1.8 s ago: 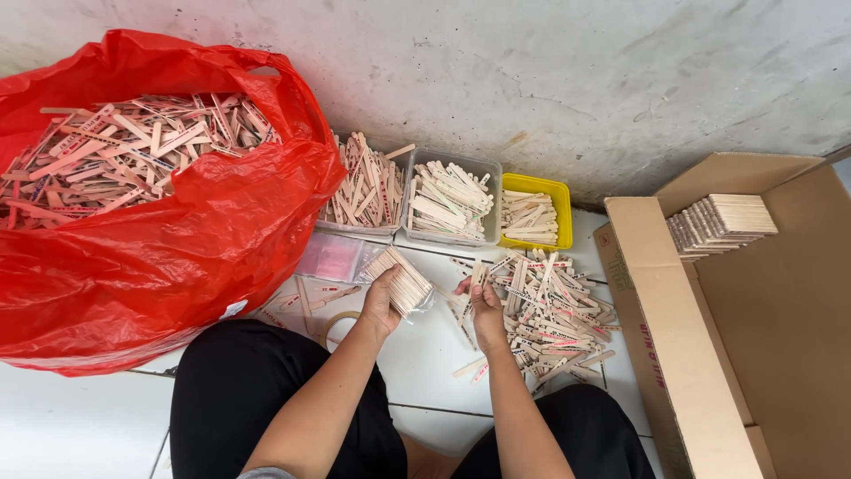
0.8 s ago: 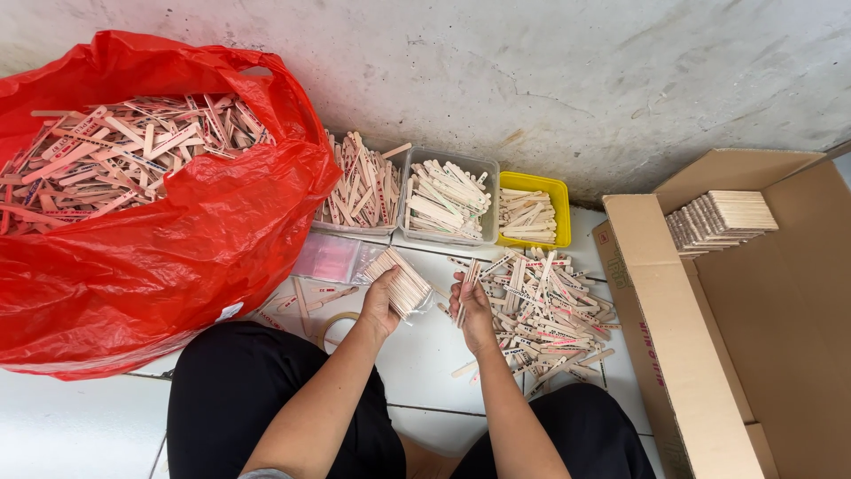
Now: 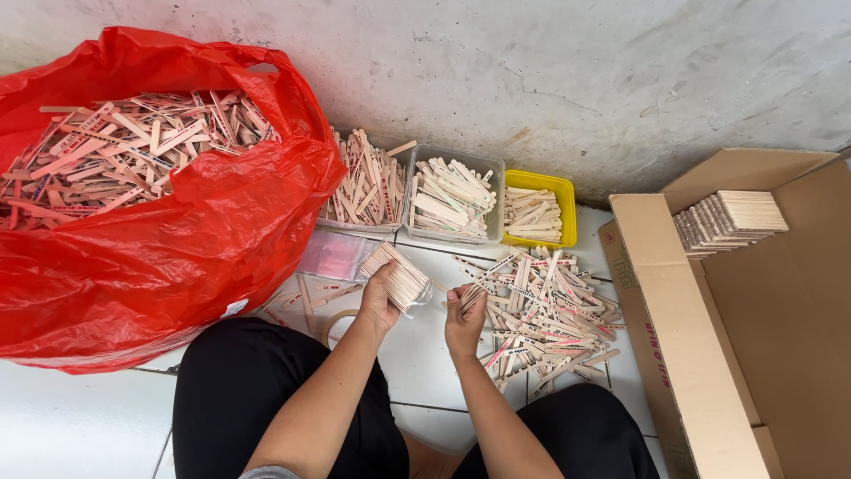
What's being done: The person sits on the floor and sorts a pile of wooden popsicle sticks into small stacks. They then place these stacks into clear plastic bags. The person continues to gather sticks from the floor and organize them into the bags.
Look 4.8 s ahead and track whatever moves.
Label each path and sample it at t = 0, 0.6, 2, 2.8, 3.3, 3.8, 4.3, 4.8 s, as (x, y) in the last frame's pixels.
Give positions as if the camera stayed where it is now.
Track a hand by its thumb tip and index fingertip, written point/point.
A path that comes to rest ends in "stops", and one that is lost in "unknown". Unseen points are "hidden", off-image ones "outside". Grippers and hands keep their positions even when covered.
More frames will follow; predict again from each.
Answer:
small bunch of popsicle sticks: (471, 297) (463, 294) (447, 297) (468, 292) (459, 297) (462, 298) (466, 287) (437, 302)
left hand: (396, 259)/(399, 261) (399, 260)/(401, 261) (397, 258)/(397, 258) (395, 259)/(396, 261) (395, 257)/(397, 258) (395, 259)/(396, 260) (400, 261)/(398, 261) (412, 265)/(405, 264)
right hand: (451, 293)/(460, 291) (454, 292)/(452, 293) (446, 301)/(446, 303) (470, 288)/(461, 296) (461, 302)/(462, 306) (461, 304)/(463, 304) (463, 293)/(461, 290) (433, 308)/(436, 312)

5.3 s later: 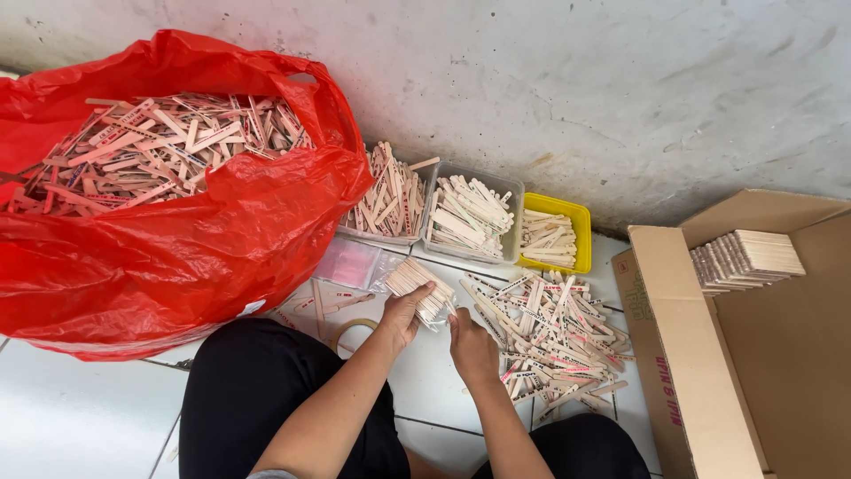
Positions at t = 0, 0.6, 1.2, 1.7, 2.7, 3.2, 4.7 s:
clear plastic bag of popsicle sticks: (420, 289) (423, 289) (429, 288) (430, 287) (432, 288) (432, 290) (436, 301)
left hand: (436, 282)/(423, 278) (437, 283)/(424, 276) (447, 291)/(432, 278) (453, 305)/(436, 281) (448, 293)/(434, 280) (453, 299)/(436, 282) (423, 275)/(432, 292)
right hand: (452, 318)/(456, 324) (450, 321)/(456, 324) (447, 317)/(450, 324) (450, 319)/(444, 331) (451, 319)/(447, 322) (451, 318)/(448, 318) (434, 327)/(450, 294)

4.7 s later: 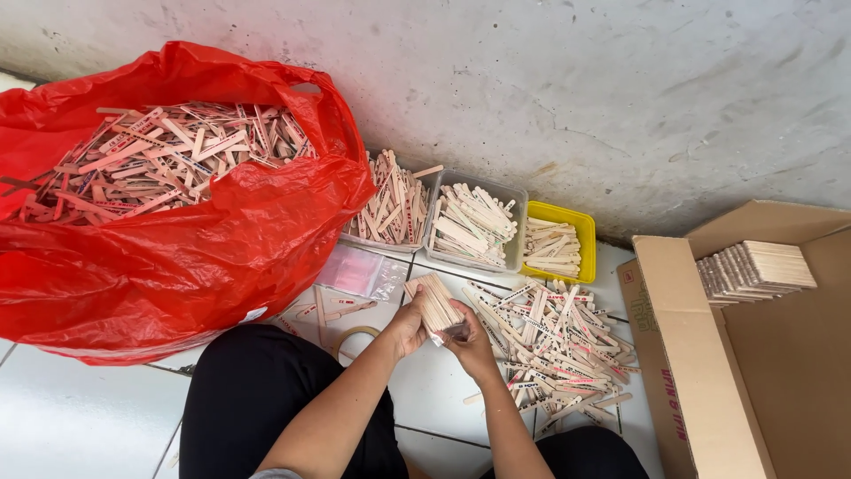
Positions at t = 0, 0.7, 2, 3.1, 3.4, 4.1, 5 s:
wooden popsicle stick: hidden (407, 262) (418, 253) (420, 239) (428, 246) (398, 299) (408, 278)
green-printed popsicle stick: hidden hidden hidden (434, 241) (434, 273) (429, 393) (429, 393)
printed popsicle stick: hidden hidden (502, 204) (437, 244) (464, 255) (466, 322) (453, 344)
left hand: (425, 281)/(435, 298) (408, 263)/(399, 276) (423, 253)/(428, 252) (433, 250)/(434, 248) (434, 259)/(433, 254) (419, 314)/(400, 302) (424, 313)/(412, 304)
right hand: (435, 333)/(452, 301) (486, 233)/(490, 225) (484, 224)/(484, 219) (433, 264)/(434, 248) (466, 272)/(461, 267) (455, 336)/(459, 325) (467, 358)/(459, 352)

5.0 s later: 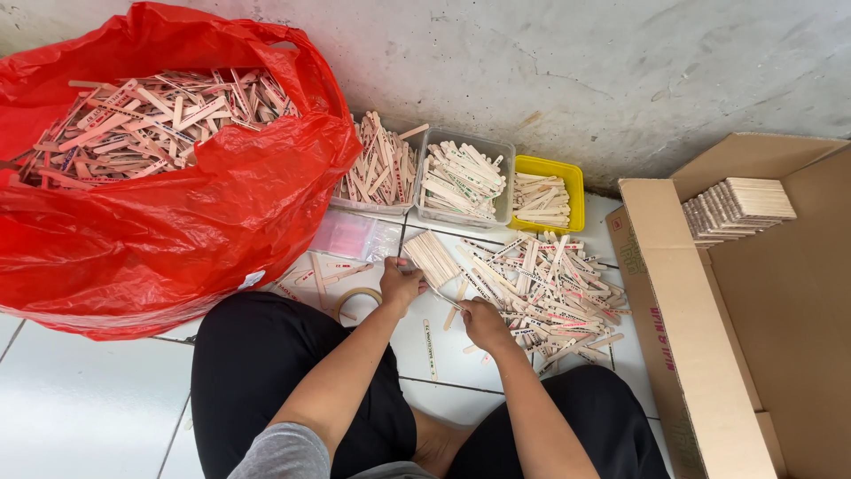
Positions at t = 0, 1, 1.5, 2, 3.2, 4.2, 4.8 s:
clear plastic bag of popsicle sticks: (432, 259) (448, 263) (426, 259) (440, 277) (434, 301) (442, 295) (418, 267)
wooden popsicle stick: (402, 239) (438, 287) hidden hidden hidden hidden hidden
left hand: (420, 272)/(408, 265) (442, 281)/(415, 271) (424, 277)/(401, 268) (441, 270)/(455, 257) (445, 290)/(445, 284) (457, 279)/(461, 258) (427, 253)/(411, 256)
right hand: (464, 313)/(456, 308) (447, 292)/(455, 304) (423, 333)/(436, 335) (480, 304)/(486, 303) (478, 279)/(477, 253) (454, 291)/(455, 275) (473, 271)/(481, 263)

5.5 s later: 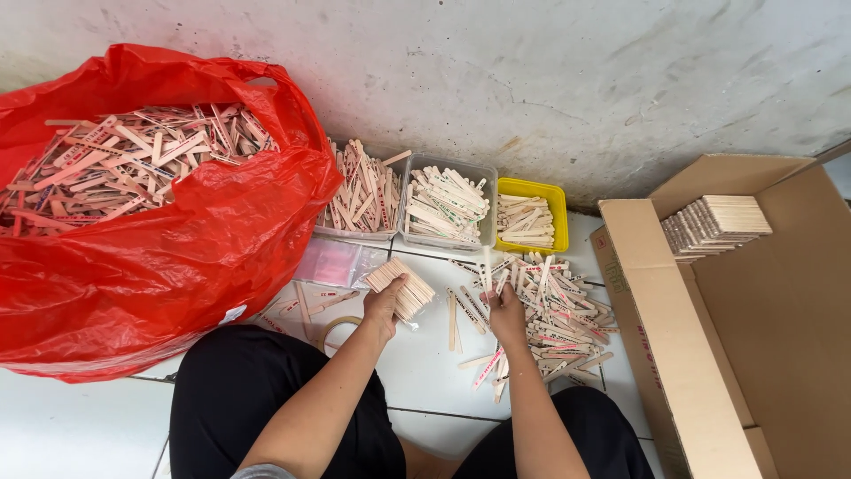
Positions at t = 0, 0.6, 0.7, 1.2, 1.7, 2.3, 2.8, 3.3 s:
small bunch of popsicle sticks: (495, 277) (511, 275) (494, 284) (479, 285) (459, 295) (441, 299) (445, 301) (483, 285)
right hand: (492, 293)/(488, 293) (506, 295)/(501, 277) (489, 297)/(486, 281) (472, 294)/(471, 283) (455, 298)/(458, 290) (429, 303)/(464, 274) (440, 303)/(438, 308) (477, 288)/(483, 290)

